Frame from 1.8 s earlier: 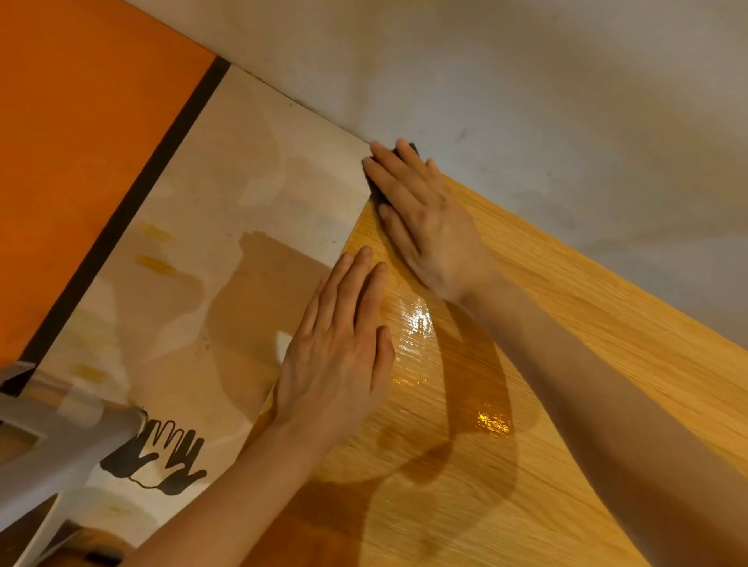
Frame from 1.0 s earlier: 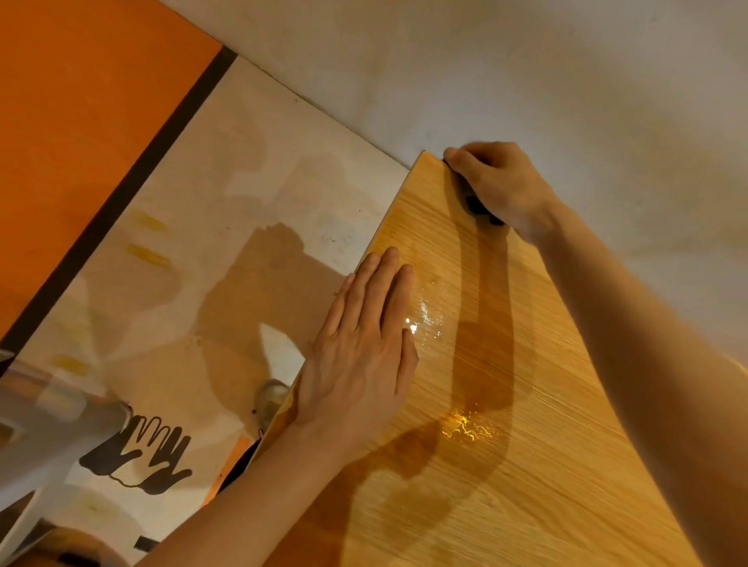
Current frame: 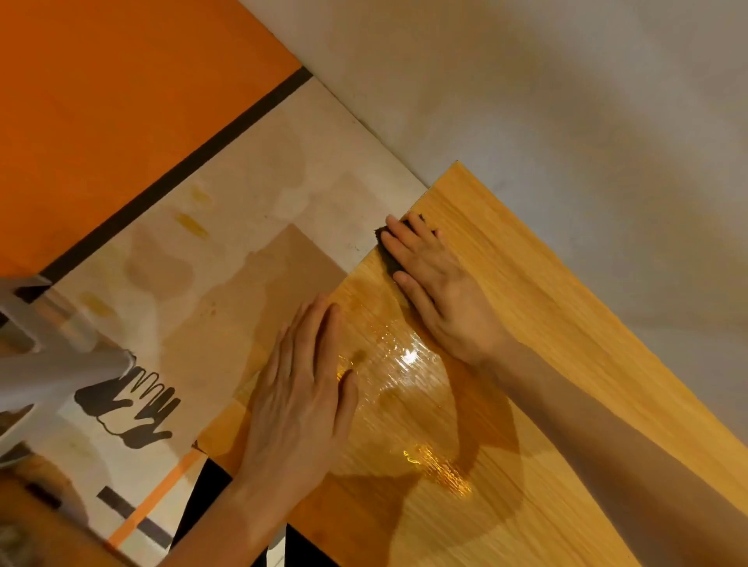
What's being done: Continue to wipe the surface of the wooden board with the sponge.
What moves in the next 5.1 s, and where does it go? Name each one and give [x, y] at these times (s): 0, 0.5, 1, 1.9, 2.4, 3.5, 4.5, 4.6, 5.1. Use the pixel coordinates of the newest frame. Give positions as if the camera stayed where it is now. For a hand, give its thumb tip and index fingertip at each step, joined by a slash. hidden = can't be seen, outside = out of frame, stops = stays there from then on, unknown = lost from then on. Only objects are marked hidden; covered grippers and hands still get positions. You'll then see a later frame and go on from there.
dark gray sponge: [399, 241] [387, 252] [389, 225] [415, 267] [473, 223] [409, 383] [459, 469] [488, 495] [407, 389]
left hand: [354, 368]/[330, 306] [350, 362]/[325, 302] [351, 357]/[324, 300] [350, 360]/[322, 302] [351, 360]/[323, 300] [348, 358]/[324, 298] [310, 417]/[264, 363] [305, 421]/[253, 370] [302, 423]/[256, 371]
right hand: [405, 271]/[390, 230] [400, 274]/[379, 238] [369, 210]/[381, 226] [422, 286]/[407, 243] [472, 236]/[475, 198] [403, 407]/[409, 356] [467, 498]/[451, 448] [493, 518]/[478, 465] [417, 411]/[400, 368]

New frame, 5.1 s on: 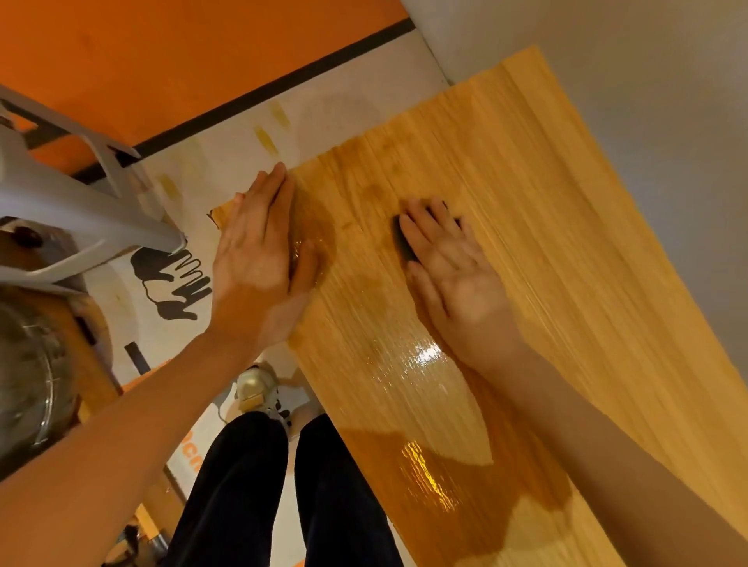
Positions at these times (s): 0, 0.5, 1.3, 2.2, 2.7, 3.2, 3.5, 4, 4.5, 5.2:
dark gray sponge: [414, 237] [357, 176] [342, 157] [311, 149] [285, 166] [268, 186] [285, 214] [396, 190] [416, 236] [288, 353]
left hand: [306, 235]/[280, 174] [304, 232]/[280, 177] [306, 232]/[278, 178] [253, 254]/[218, 202] [252, 255]/[217, 202] [255, 254]/[221, 199] [254, 250]/[218, 197] [256, 282]/[221, 223] [259, 281]/[224, 223] [264, 287]/[229, 224]
right hand: [417, 260]/[413, 217] [362, 196]/[351, 155] [346, 169]/[332, 130] [294, 118]/[324, 160] [283, 153]/[281, 144] [273, 207]/[267, 160] [292, 235]/[280, 190] [393, 198]/[409, 155] [414, 248]/[436, 204] [289, 379]/[293, 326]

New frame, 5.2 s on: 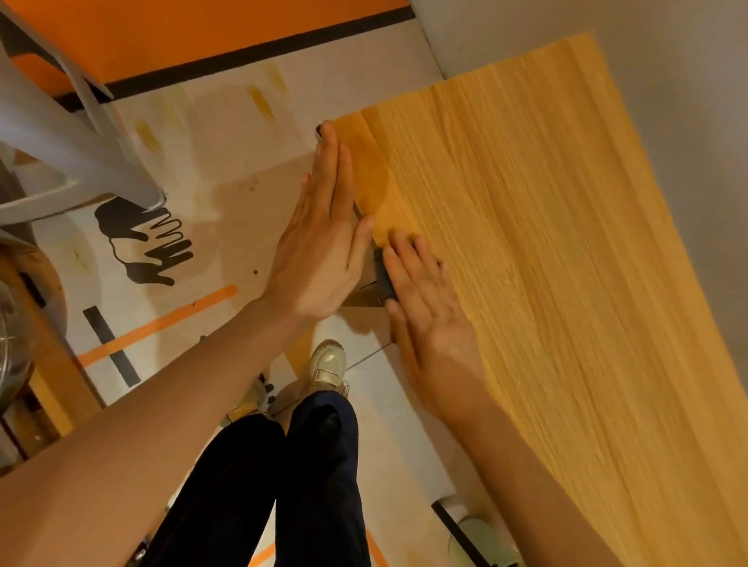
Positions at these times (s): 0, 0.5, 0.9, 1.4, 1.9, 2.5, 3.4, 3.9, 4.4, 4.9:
dark gray sponge: [392, 272] [375, 213] [338, 135] [319, 132] [345, 140] [323, 161] [485, 364] [566, 356] [477, 300] [481, 267]
left hand: [370, 207]/[336, 141] [340, 203]/[321, 145] [343, 204]/[316, 143] [339, 204]/[313, 148] [307, 184]/[305, 133] [294, 155]/[310, 128] [402, 316]/[400, 262] [585, 339]/[556, 345] [482, 273]/[479, 245] [472, 236]/[513, 236]
right hand: [392, 298]/[397, 247] [379, 240]/[377, 186] [348, 157]/[338, 109] [329, 143]/[314, 107] [345, 154]/[363, 104] [336, 201]/[339, 136] [474, 374]/[500, 310] [628, 341]/[558, 327] [481, 332]/[499, 316] [453, 294]/[482, 275]

